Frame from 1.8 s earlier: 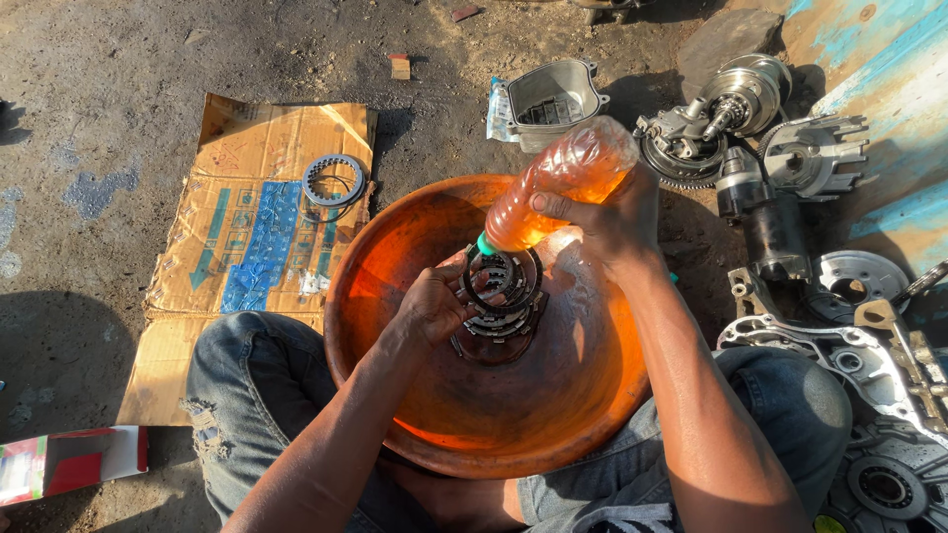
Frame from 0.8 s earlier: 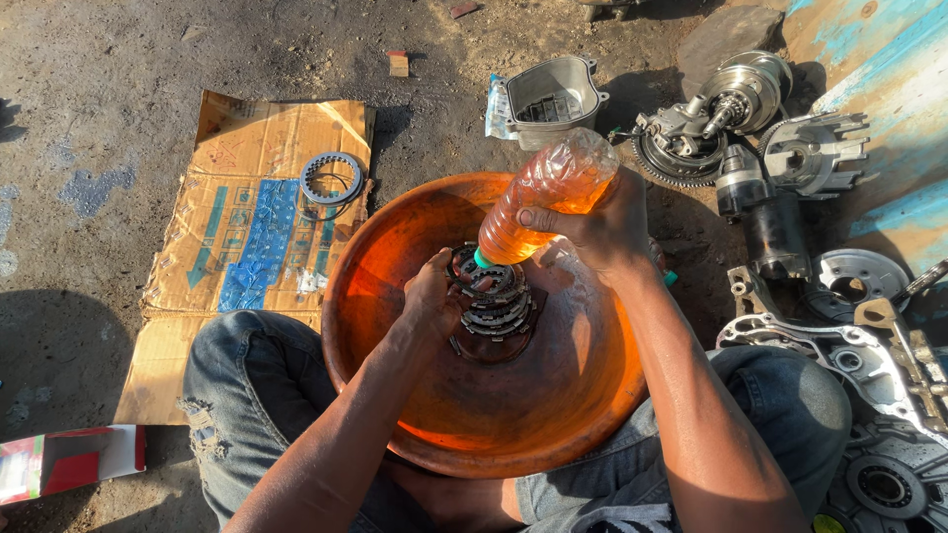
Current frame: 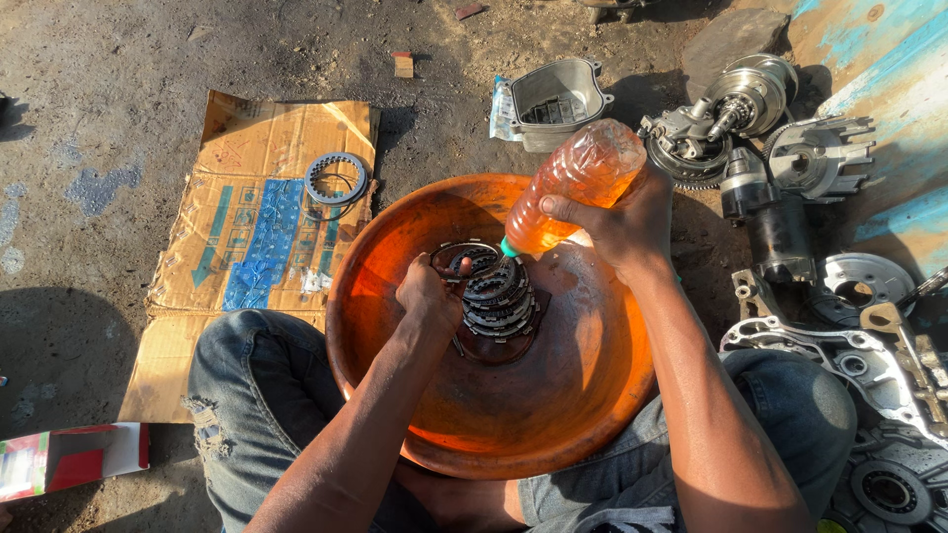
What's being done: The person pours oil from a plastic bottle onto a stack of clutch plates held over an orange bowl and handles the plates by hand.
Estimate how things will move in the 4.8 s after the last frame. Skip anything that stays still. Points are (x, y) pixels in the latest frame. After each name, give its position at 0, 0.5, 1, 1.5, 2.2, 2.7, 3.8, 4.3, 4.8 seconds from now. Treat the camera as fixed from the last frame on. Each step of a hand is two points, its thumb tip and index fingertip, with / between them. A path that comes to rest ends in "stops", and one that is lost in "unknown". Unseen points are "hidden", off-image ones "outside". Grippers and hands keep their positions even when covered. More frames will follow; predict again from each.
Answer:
plastic bottle of amber oil with green cap: (578, 185) (558, 192) (562, 186) (565, 188) (572, 183) (567, 184) (541, 201) (550, 197) (573, 184)
dark clutch friction plate ring: (467, 264) (477, 287) (463, 303) (485, 297) (489, 296) (497, 292) (484, 270) (459, 253) (462, 251)
left hand: (423, 259)/(437, 257) (429, 239)/(498, 281) (436, 250)/(500, 287) (455, 236)/(518, 276) (463, 238)/(524, 269) (460, 230)/(526, 268) (438, 236)/(499, 233) (413, 240)/(453, 226) (412, 241)/(458, 220)
right hand: (546, 202)/(566, 170) (537, 209)/(552, 171) (537, 201)/(555, 168) (539, 202)/(558, 172) (542, 196)/(561, 169) (540, 198)/(559, 165) (516, 218)/(532, 184) (521, 205)/(546, 174) (547, 188)/(574, 158)

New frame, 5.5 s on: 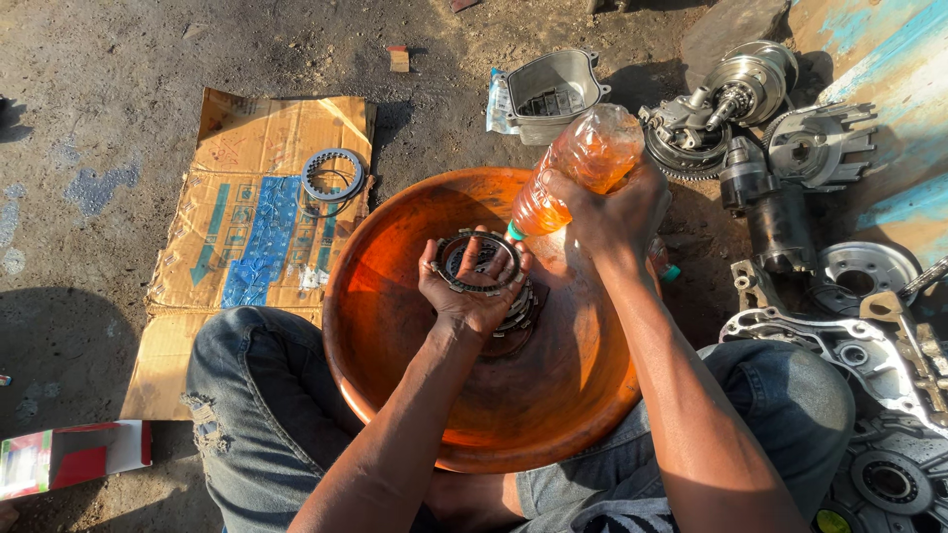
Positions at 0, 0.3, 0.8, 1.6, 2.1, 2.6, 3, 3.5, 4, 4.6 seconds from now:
plastic bottle of amber oil with green cap: (579, 170) (577, 169) (594, 153) (582, 163) (570, 176) (561, 183) (559, 177) (571, 171) (549, 191) (555, 194)
dark clutch friction plate ring: (477, 262) (506, 276) (501, 257) (514, 258) (498, 273) (491, 273) (488, 274) (504, 278) (497, 284) (474, 245)
left hand: (427, 243)/(483, 229) (461, 236)/(521, 246) (458, 241)/(482, 245) (485, 261)/(491, 238) (498, 272)/(498, 253) (491, 287)/(495, 262) (480, 260)/(476, 252) (491, 300)/(499, 254) (487, 295)/(493, 258) (462, 272)/(461, 250)
right hand: (553, 174)/(584, 141) (550, 172)/(575, 149) (570, 160)/(595, 141) (558, 169)/(585, 140) (544, 185)/(558, 157) (537, 194)/(554, 164) (537, 191)/(554, 160) (543, 183)/(561, 153) (522, 203)/(541, 168) (530, 210)/(548, 173)

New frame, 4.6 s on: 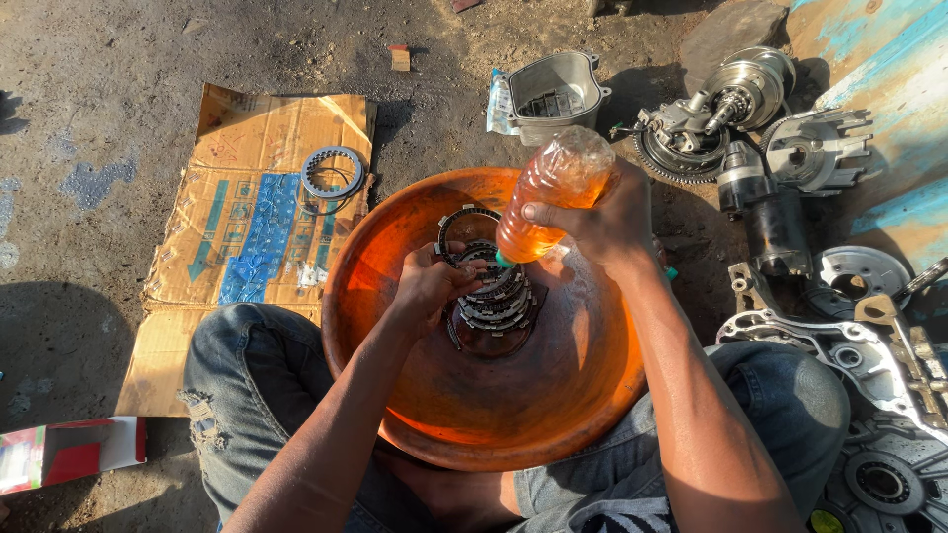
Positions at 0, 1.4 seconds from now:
plastic bottle of amber oil with green cap: (557, 192) (587, 163)
dark clutch friction plate ring: (474, 243) (488, 258)
right hand: (531, 208)/(550, 171) (559, 171)/(579, 147)

